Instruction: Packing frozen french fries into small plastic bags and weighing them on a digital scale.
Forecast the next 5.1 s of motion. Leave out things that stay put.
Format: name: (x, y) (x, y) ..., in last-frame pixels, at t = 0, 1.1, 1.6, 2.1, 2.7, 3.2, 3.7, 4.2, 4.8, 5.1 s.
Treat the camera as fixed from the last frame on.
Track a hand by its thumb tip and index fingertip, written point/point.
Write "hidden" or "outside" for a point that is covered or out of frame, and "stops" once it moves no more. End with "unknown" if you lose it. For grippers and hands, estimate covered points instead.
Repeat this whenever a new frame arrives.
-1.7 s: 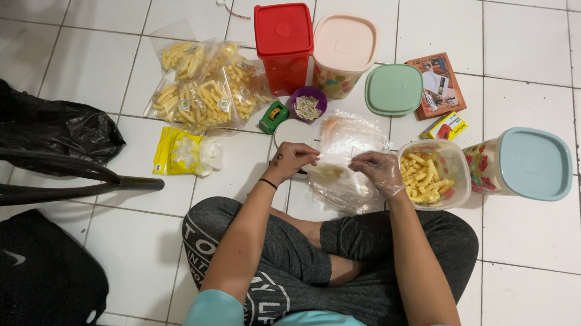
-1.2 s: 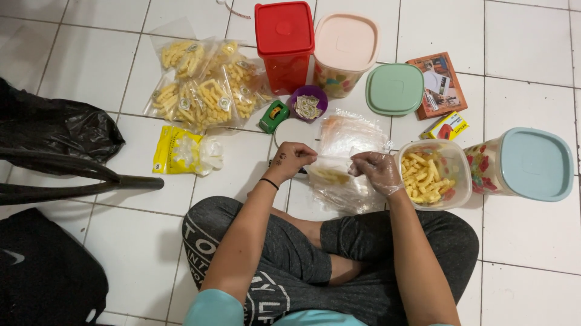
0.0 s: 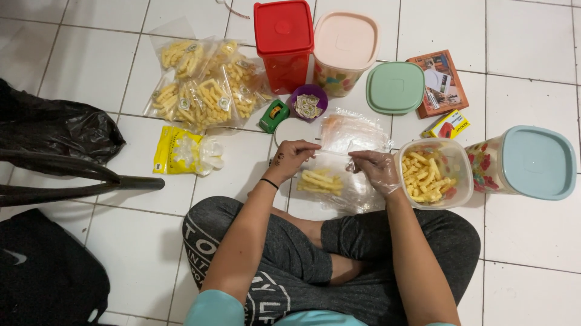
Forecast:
small clear plastic bag of french fries: (323, 177) (328, 168) (331, 173) (329, 167) (329, 171) (327, 158) stops
left hand: (311, 150)/(320, 145) (315, 153)/(321, 147) (315, 153)/(319, 150) (319, 156)/(321, 148) (316, 152)/(320, 151) (285, 127)/(274, 122) (270, 116)/(270, 121) (263, 120)/(268, 122) (261, 126)/(264, 128) (260, 132)/(262, 135)
right hand: (356, 158)/(350, 153) (356, 160)/(352, 151) (353, 156)/(352, 155) (354, 157)/(353, 150) (353, 157)/(351, 150) (342, 149)/(342, 147) stops

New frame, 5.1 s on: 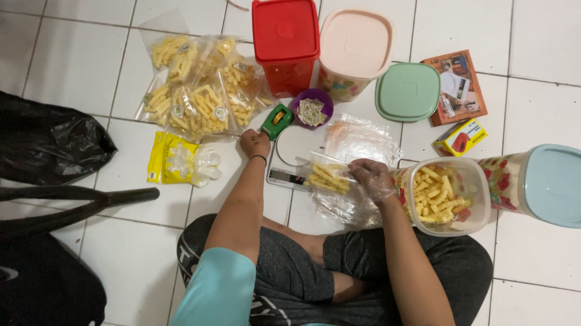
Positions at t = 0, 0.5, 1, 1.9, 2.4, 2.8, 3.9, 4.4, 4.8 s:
small clear plastic bag of french fries: (329, 176) (326, 179) (334, 187) (335, 186) (335, 182) (336, 193) (333, 178) (328, 172) (281, 162)
left hand: (259, 136)/(261, 140) (283, 135)/(285, 133) (333, 171)/(334, 169) (336, 174)/(334, 179) (334, 185)/(327, 191) (330, 185)/(332, 181) (326, 181)/(324, 184) (334, 176)/(309, 150) (268, 149)/(254, 139)
right hand: (347, 165)/(346, 164) (343, 170)/(343, 167) (345, 176)/(345, 173) (347, 177)/(345, 175) (351, 175)/(351, 172) (343, 183)/(341, 180) (331, 180)/(334, 186) (347, 173)/(344, 172) (294, 157)/(304, 159)

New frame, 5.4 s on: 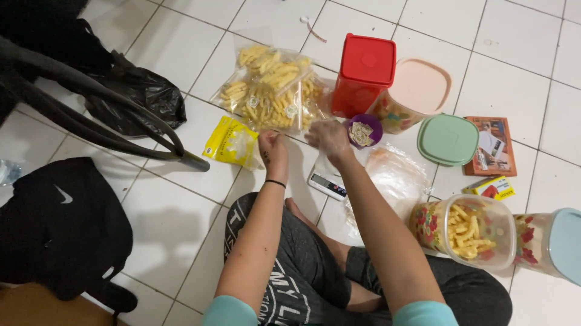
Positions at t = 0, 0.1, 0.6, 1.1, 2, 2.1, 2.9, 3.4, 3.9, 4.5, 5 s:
left hand: (282, 135)/(272, 132) (299, 138)/(292, 134) (374, 195)/(368, 182) (368, 189)/(372, 189) (374, 207)/(375, 206) (372, 206)/(375, 203) (373, 196)/(369, 205) (376, 185)/(365, 192) (362, 178)/(352, 190) (364, 187)/(357, 197) (365, 169)/(367, 184)
right hand: (312, 120)/(314, 120) (318, 141)/(317, 141) (404, 192)/(388, 187) (402, 197)/(375, 188) (423, 202)/(396, 182) (422, 202)/(395, 183) (373, 207)/(384, 189) (363, 227)/(370, 197) (359, 233)/(363, 201) (355, 236)/(355, 206) (370, 232)/(366, 204)

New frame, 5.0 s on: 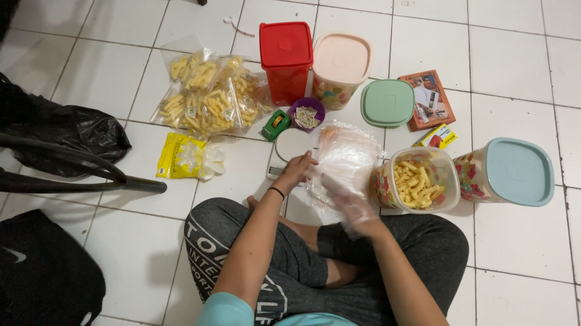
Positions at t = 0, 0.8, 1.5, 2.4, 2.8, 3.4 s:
left hand: (309, 151)/(317, 164) (321, 170)/(318, 175) (328, 172)/(331, 179) (312, 163)/(316, 175) (312, 163)/(317, 173) (320, 184)/(308, 169)
right hand: (322, 208)/(313, 183) (364, 171)/(342, 160) (374, 165)/(351, 155) (330, 199)/(328, 183) (355, 190)/(352, 180) (352, 207)/(355, 201)

